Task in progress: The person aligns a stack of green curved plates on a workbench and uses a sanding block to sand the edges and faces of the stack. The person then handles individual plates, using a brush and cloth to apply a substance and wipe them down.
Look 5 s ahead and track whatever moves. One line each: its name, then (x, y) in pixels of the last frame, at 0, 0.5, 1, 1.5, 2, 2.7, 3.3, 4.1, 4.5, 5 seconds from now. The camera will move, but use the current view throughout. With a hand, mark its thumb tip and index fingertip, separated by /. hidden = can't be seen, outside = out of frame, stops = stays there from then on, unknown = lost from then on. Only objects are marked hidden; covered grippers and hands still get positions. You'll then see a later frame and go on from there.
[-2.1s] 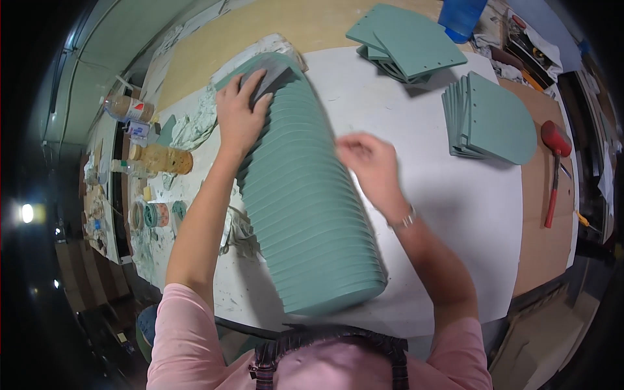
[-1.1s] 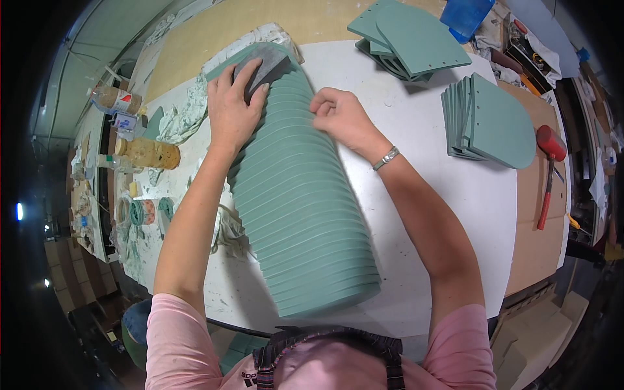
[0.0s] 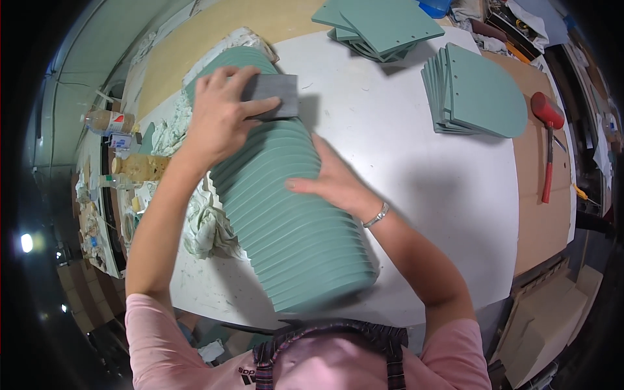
dark grey sanding block: (268, 97) (269, 77) (265, 87) (262, 143) (305, 136) (284, 127) (275, 185) (267, 244) (259, 267) (226, 301)
left hand: (256, 120)/(279, 98) (251, 112)/(276, 89) (246, 112)/(267, 88) (242, 170)/(263, 139) (276, 160)/(301, 141) (261, 150)/(284, 123) (262, 211)/(282, 181) (261, 259)/(265, 239) (266, 269)/(266, 249) (242, 304)/(222, 291)
right hand: (288, 185)/(309, 135) (288, 185)/(311, 136) (289, 185)/(316, 133) (287, 184)/(309, 135) (286, 182)/(294, 137) (366, 256)/(381, 198) (339, 285)/(359, 221) unknown

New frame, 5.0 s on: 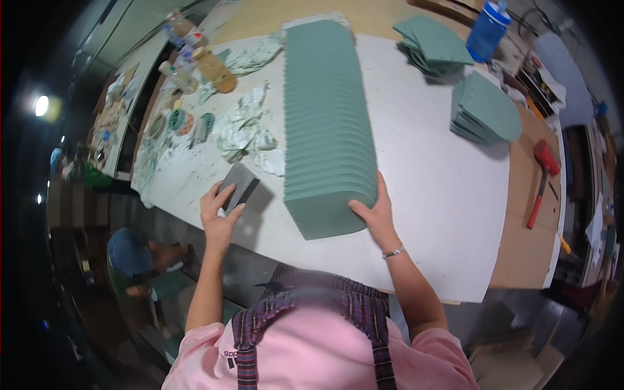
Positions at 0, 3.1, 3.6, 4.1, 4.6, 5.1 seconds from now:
crumpled white cloth: (244, 131) (244, 131) (244, 131) (244, 131) (244, 131) (262, 165)

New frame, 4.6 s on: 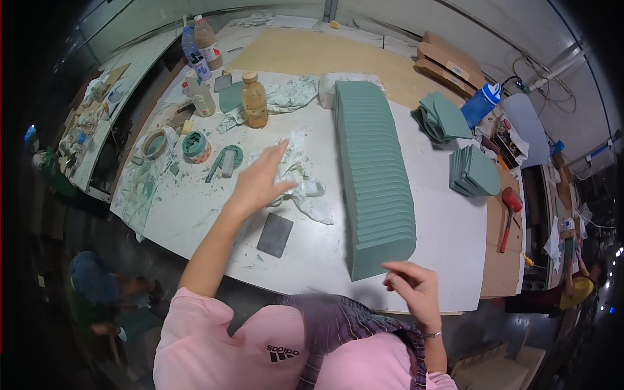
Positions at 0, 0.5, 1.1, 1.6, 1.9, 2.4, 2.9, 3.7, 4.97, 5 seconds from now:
crumpled white cloth: (295, 181) (327, 208) (439, 214) (426, 202) stops
small grey-green applicator block: (228, 162) (228, 162) (227, 155) (302, 203) (303, 223) (234, 201) (207, 168) (211, 161) (201, 144) (202, 144)
putty-coated metal spatula: (215, 169) (215, 169) (215, 169) (215, 169) (215, 169) (212, 165) (185, 141) (191, 141) stops
left hand: (282, 177)/(280, 148) (321, 231)/(333, 213) (232, 166)/(234, 164) (296, 217)/(313, 209) (268, 216)/(275, 220) (213, 179)/(210, 179) (184, 151)/(184, 151) (188, 147)/(190, 147) stops
right hand: (391, 279)/(384, 266) (331, 229)/(342, 193) (451, 230)/(455, 217) (340, 215)/(334, 198) (315, 224)/(304, 221) (255, 205)/(252, 202) (224, 181)/(224, 176) (225, 176)/(226, 170) (220, 156)/(218, 156) (221, 155)/(219, 155)

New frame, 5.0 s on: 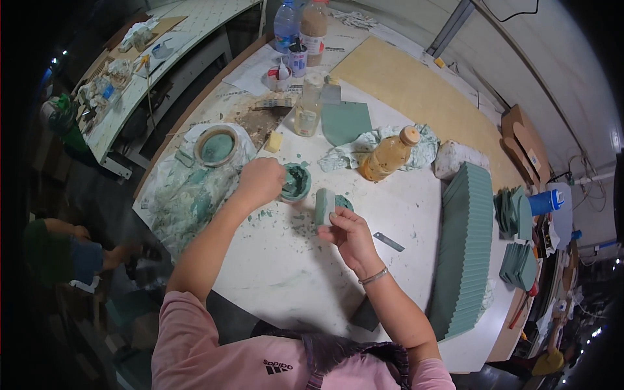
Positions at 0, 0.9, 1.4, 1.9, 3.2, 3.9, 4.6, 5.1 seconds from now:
small grey-green applicator block: (325, 208) (314, 198) (324, 198) (323, 197) (308, 195) (306, 199) (322, 213) (319, 211)
putty-coated metal spatula: (290, 181) (289, 190) (292, 174) (280, 180) (290, 198) (293, 189) (288, 179) (291, 178)
left hand: (280, 181)/(276, 181) (268, 181)/(268, 184) (283, 175)/(281, 175) (266, 175)/(262, 178) (277, 206)/(278, 208) (280, 199)/(280, 202) (287, 209)/(285, 204) (279, 191)/(274, 181)
right hand: (332, 215)/(324, 210) (326, 199)/(314, 196) (339, 201)/(327, 197) (336, 200)/(325, 196) (320, 195)/(310, 194) (319, 200)/(311, 200) (329, 225)/(317, 216) (327, 224)/(315, 214)

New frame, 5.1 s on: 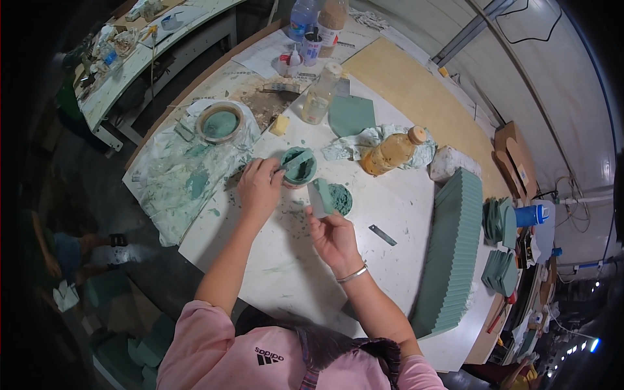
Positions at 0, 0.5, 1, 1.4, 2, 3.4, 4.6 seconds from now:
small grey-green applicator block: (320, 198) (318, 190) (315, 193) (318, 205) (356, 241) (451, 316) (444, 323)
putty-coated metal spatula: (294, 162) (311, 180) (299, 164) (302, 170) stops
left hand: (281, 174)/(276, 163) (297, 195)/(299, 191) (286, 176)/(285, 173) (296, 200)/(296, 193) (348, 242)/(358, 237) (445, 322)/(451, 317) (438, 327)/(443, 324)
right hand: (326, 211)/(315, 200) (324, 201)/(312, 192) (323, 206)/(312, 196) (328, 215)/(314, 209) (395, 305)/(394, 296) (425, 326)/(449, 301) (423, 325)/(448, 301)

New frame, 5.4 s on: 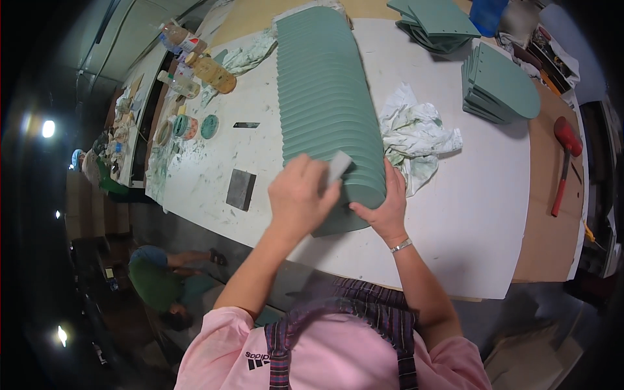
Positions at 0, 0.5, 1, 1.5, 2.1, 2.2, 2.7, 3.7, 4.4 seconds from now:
small grey-green applicator block: (336, 169) (270, 132) (346, 132) (284, 97) (306, 83) (292, 78) (334, 97) (268, 54) (305, 33)
left hand: (326, 179)/(315, 171) (284, 141)/(273, 137) (326, 131)/(318, 122) (296, 109)/(284, 103) (310, 93)/(299, 87) (303, 90)/(291, 85) (326, 98)/(313, 92) (282, 60)/(268, 62) (312, 43)/(304, 38)

